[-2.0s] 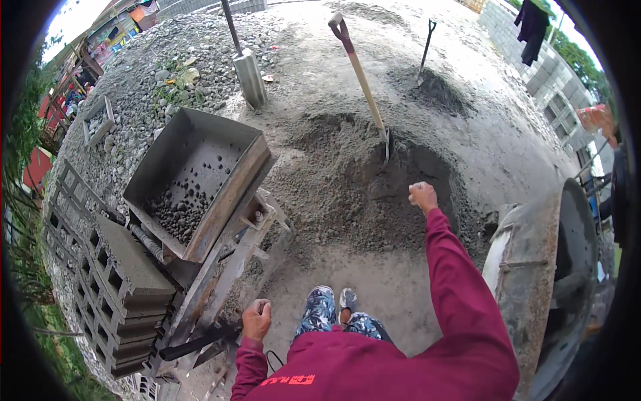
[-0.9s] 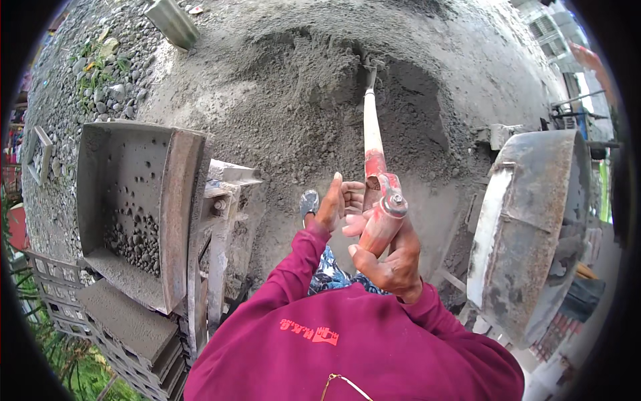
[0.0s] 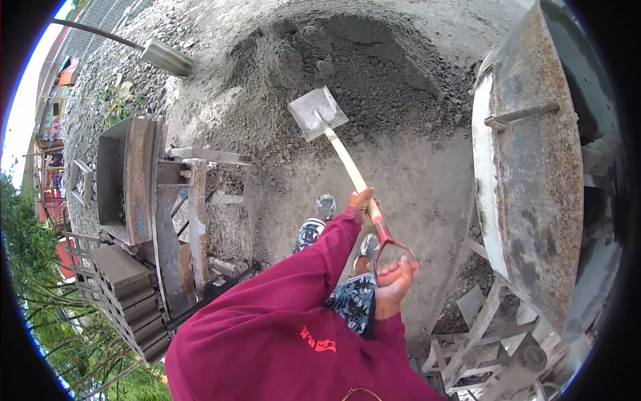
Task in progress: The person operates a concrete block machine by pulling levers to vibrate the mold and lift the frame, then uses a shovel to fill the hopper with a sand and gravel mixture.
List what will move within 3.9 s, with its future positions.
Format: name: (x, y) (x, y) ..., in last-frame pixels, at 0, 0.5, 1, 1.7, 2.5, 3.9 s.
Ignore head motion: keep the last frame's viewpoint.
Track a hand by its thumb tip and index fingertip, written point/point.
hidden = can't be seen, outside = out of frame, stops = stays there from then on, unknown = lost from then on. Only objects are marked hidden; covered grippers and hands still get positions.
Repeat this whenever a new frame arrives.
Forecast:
wooden-shaft shovel with red D-handle: (355, 174) (316, 90) (332, 110) (329, 141) (153, 69) (321, 101)
left hand: (374, 189)/(373, 192) (336, 98)/(336, 100) (327, 98)/(332, 106) (325, 124)/(325, 127) (116, 77)/(121, 80) (345, 114)/(345, 115)
right hand: (406, 255)/(399, 264) (348, 98)/(346, 110) (412, 148)/(419, 148) (430, 215)/(432, 221) outside/(364, 0) (365, 119)/(367, 128)

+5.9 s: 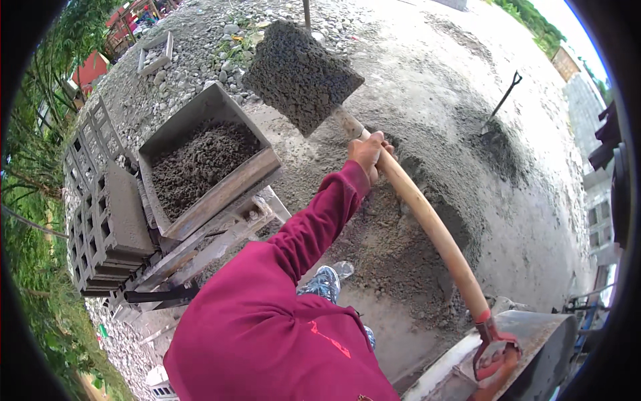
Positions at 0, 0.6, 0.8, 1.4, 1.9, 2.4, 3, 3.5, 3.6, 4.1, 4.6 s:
wooden-shaft shovel with red D-handle: (399, 178) (301, 292) (347, 320) (318, 369) (354, 290) (343, 285) (347, 294) (379, 192) (369, 171) (262, 262) (343, 341)
left hand: (378, 133)/(376, 139) (288, 229)/(289, 229) (359, 301)/(353, 294) (320, 370)/(317, 371) (354, 305)/(349, 309) (351, 275)/(348, 276) (358, 272)/(354, 274) (367, 145)/(365, 151) (333, 115)/(335, 120) (256, 210)/(260, 213) (353, 336)/(349, 335)
right hand: (506, 343)/(505, 341) (369, 389)/(374, 393) outside outside (345, 355)/(345, 354) (321, 368)/(319, 369) outside (477, 361)/(473, 360) (530, 330)/(526, 330) (330, 372)/(336, 377) outside

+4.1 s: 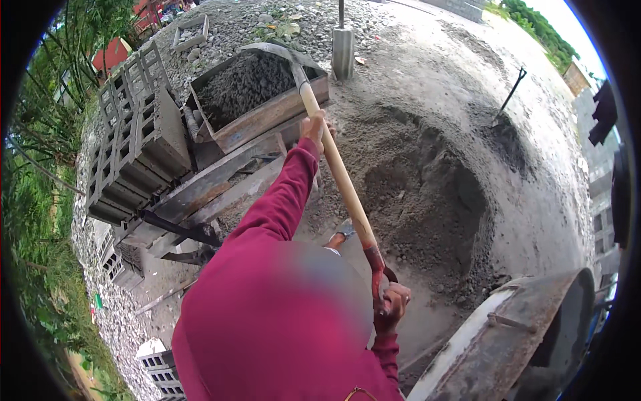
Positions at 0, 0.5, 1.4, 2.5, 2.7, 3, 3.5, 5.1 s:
wooden-shaft shovel with red D-handle: (327, 145) (377, 286) (360, 226) (412, 169) (422, 106) (393, 35) (379, 162) (370, 284)
left hand: (323, 110)/(324, 117) (387, 282)/(383, 282) (363, 213)/(361, 214) (417, 137)/(413, 142) (409, 75)/(409, 84) (357, 30)/(362, 34) (375, 121)/(371, 129) (381, 274)/(379, 273)
right hand: (379, 292)/(387, 295) outside (366, 300)/(363, 301) (429, 351)/(432, 350) (551, 287)/(545, 287) (612, 170)/(615, 170) (404, 304)/(414, 307) (335, 392)/(333, 390)

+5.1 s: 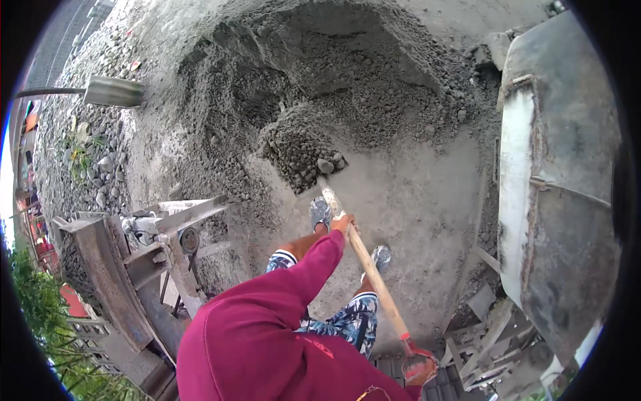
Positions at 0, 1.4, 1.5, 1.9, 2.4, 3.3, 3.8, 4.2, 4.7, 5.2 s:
wooden-shaft shovel with red D-handle: (356, 241) (161, 327) (186, 326) (407, 263) (319, 184) (231, 217) hidden hidden (95, 337) hidden
left hand: (353, 215)/(351, 216) (118, 323)/(128, 318) (130, 334)/(135, 318) (405, 238)/(405, 242) (317, 167)/(317, 170) (213, 181)/(220, 187) (31, 233)/(36, 227) (50, 299)/(53, 295) (62, 297)/(72, 278) unknown
right hand: (430, 356)/(426, 356) (386, 261)/(382, 282) (418, 271)/(412, 283) (471, 365)/(471, 360) (409, 283)/(407, 282) (443, 350)/(438, 349) unknown

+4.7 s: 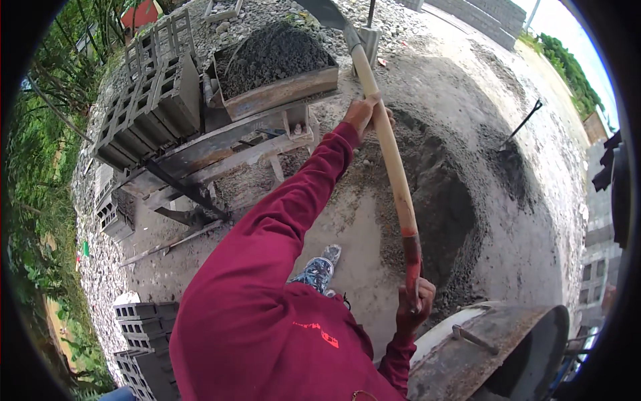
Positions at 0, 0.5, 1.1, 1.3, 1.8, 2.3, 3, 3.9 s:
wooden-shaft shovel with red D-handle: (383, 125) (523, 152) (382, 261) (365, 284) (343, 206) (355, 280) (347, 184) (261, 138)
left hand: (377, 92)/(379, 101) (512, 124)/(524, 151) (389, 255)/(386, 259) (371, 278)/(369, 280) (344, 202)/(342, 204) (361, 266)/(357, 270) (360, 177)/(352, 183) (268, 119)/(258, 121)
right hand: (402, 289)/(413, 290) (588, 310)/(591, 312) (402, 356)/(399, 361) (387, 366)/(382, 374) (362, 265)/(361, 269) (369, 380)/(366, 382) (361, 371)/(351, 367) (333, 251)/(325, 257)

